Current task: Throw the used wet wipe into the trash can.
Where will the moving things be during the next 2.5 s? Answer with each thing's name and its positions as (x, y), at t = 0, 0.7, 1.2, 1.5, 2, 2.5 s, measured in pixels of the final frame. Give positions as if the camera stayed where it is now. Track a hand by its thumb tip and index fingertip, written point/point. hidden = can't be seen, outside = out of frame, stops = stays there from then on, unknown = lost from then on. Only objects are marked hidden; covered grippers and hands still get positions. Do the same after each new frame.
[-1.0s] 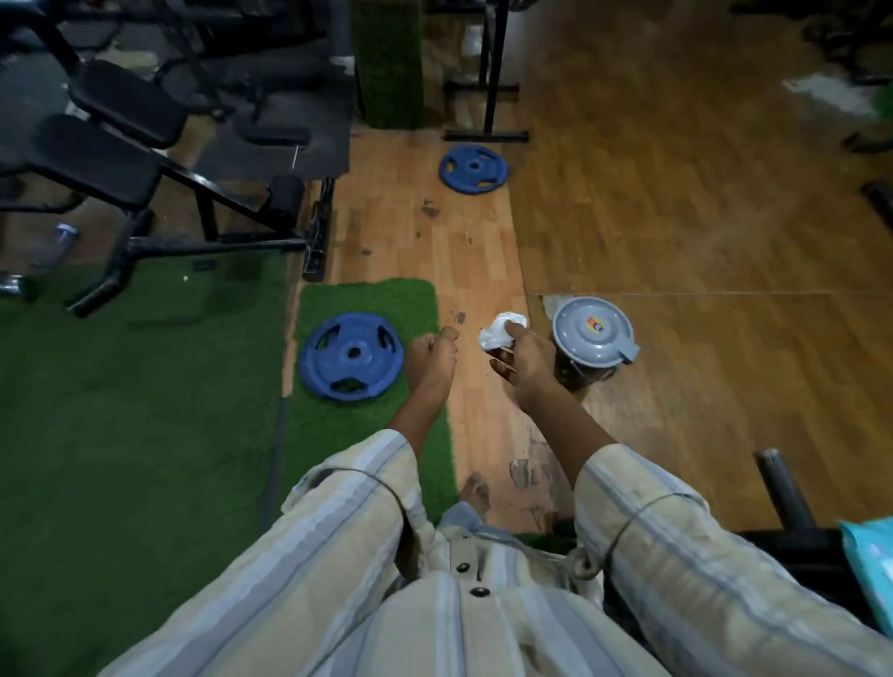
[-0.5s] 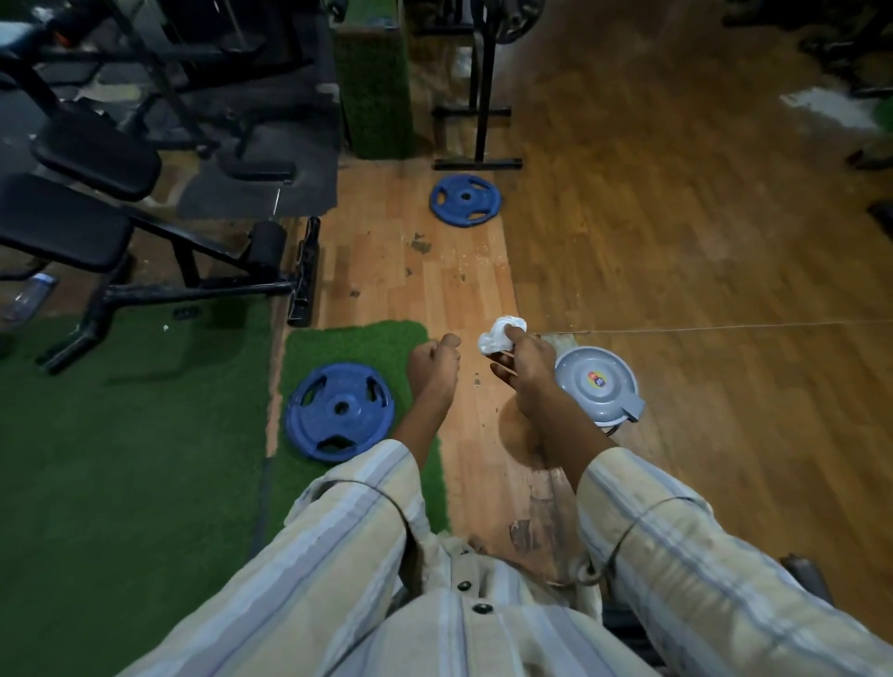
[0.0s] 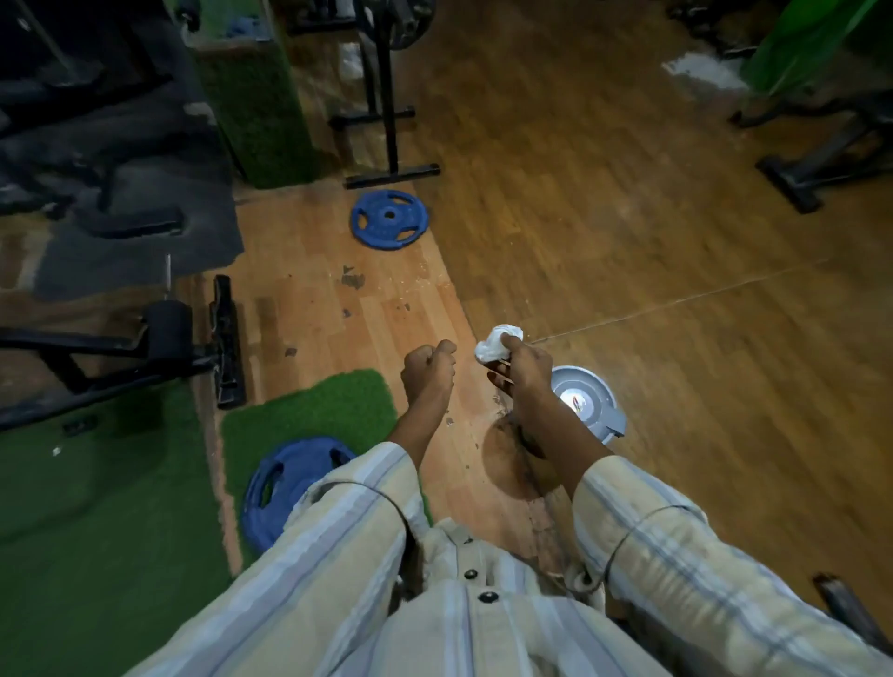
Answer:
crumpled white wet wipe: (497, 343) (567, 295) (614, 272) (652, 298) (635, 332) (616, 339)
left hand: (451, 348)/(454, 368) (532, 270)/(528, 283) (596, 238)/(582, 257) (640, 257)/(620, 268) (655, 291)/(632, 293) (644, 293)/(621, 296)
right hand: (503, 338)/(502, 344) (575, 294)/(571, 296) (621, 268)/(613, 275) (657, 295)/(648, 300) (643, 328)/(633, 337) (621, 337)/(614, 346)

